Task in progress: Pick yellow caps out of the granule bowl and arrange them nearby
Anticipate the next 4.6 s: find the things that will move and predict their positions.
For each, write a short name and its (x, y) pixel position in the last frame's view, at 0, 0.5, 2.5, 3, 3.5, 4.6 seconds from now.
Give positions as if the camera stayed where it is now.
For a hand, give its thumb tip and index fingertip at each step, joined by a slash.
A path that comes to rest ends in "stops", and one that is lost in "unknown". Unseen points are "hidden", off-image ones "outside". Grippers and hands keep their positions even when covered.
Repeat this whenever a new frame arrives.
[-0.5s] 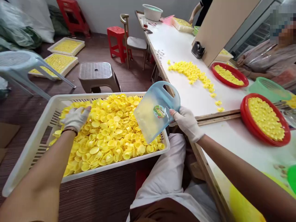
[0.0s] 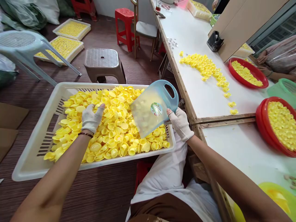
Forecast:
translucent blue scoop: (155, 108) (157, 108) outside outside outside outside
batch of yellow caps: hidden (141, 116) outside outside outside outside
left hand: (104, 105)/(97, 107) (131, 106)/(127, 104) unknown
right hand: (167, 108)/(168, 111) (168, 113)/(168, 114) outside unknown

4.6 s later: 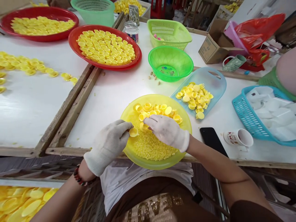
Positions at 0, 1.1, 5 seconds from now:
pair of yellow caps: (133, 132) (146, 135) (24, 132)
left hand: (127, 131)/(131, 128) (147, 140)/(146, 131) (26, 148)/(15, 147)
right hand: (153, 127)/(149, 127) (160, 137)/(155, 138) (127, 146)/(129, 151)

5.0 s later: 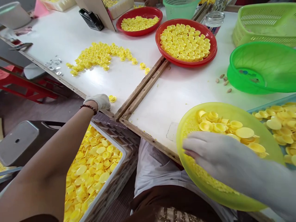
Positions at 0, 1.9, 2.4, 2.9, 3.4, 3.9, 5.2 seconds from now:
pair of yellow caps: hidden hidden hidden hidden (202, 122) (195, 141) (196, 150)
right hand: (191, 151)/(190, 155) (156, 86)/(156, 84) (181, 105)/(181, 106) (215, 167)/(216, 154) (212, 162)/(207, 157) (220, 155)/(213, 155) (221, 163)/(214, 166)

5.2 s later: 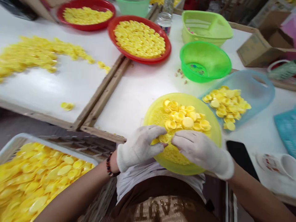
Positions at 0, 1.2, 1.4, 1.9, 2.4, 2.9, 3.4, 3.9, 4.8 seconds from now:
pair of yellow caps: (161, 139) (69, 117) stops
pair of yellow caps: hidden (165, 134) (161, 129) (171, 132) (170, 130) (102, 105) (89, 108) (77, 112) (77, 112)
left hand: (165, 143)/(166, 135) (166, 139)/(168, 127) (160, 134)/(163, 123) (167, 134)/(171, 128) (168, 134)/(170, 126) (106, 108)/(104, 101) (81, 107)/(81, 104) (106, 96)/(105, 96) (159, 130)/(163, 124)
right hand: (179, 144)/(175, 148) (178, 141)/(172, 135) (171, 147)/(169, 139) (179, 135)/(173, 132) (184, 138)/(183, 140) (170, 150)/(165, 142) (170, 150)/(164, 142) (184, 122)/(183, 123) (175, 144)/(169, 143)

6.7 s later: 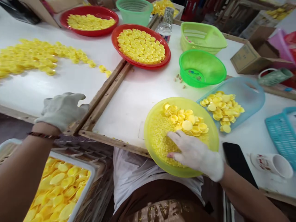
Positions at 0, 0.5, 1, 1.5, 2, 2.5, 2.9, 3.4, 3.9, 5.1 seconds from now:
pair of yellow caps: hidden (170, 108) (171, 131) (153, 118) (85, 101) (88, 102) stops
pair of yellow caps: hidden hidden hidden hidden hidden hidden hidden (174, 124) (171, 129) (104, 101)
left hand: (95, 103)/(91, 101) (172, 112)/(173, 108) (169, 135)/(170, 128) (153, 122)/(152, 112) (86, 101)/(81, 100) (167, 114)/(167, 111) (172, 123)/(174, 118) (172, 126)/(174, 122) (172, 132)/(174, 126) (100, 93)/(100, 90)
right hand: (170, 152)/(169, 141) (177, 144)/(173, 144) (184, 135)/(178, 133) (173, 150)/(171, 147) (173, 151)/(170, 149) (167, 152)/(166, 146) (184, 142)/(180, 143) (188, 128)/(181, 126) (182, 140)/(180, 143) (173, 153)/(170, 143)

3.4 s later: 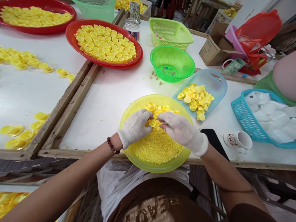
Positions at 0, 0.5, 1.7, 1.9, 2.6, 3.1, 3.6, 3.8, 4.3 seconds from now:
pair of yellow caps: (152, 123) (148, 129) (63, 113) (47, 110) stops
pair of yellow caps: hidden hidden hidden hidden (141, 130) (141, 131) (149, 135) (145, 136) (146, 138)
left hand: (149, 126)/(151, 121) (148, 132)/(149, 126) (58, 103)/(58, 99) (115, 106)/(117, 103) (140, 132)/(143, 125) (141, 135)/(143, 120) (149, 138)/(154, 126) (145, 140)/(148, 128) (145, 141)/(151, 132)
right hand: (163, 125)/(157, 124) (159, 138)/(157, 141) (154, 153)/(150, 144) (145, 153)/(143, 149) (159, 139)/(155, 140) (158, 136)/(153, 138) (149, 138)/(150, 131) (158, 136)/(151, 132) (156, 137)/(146, 133)

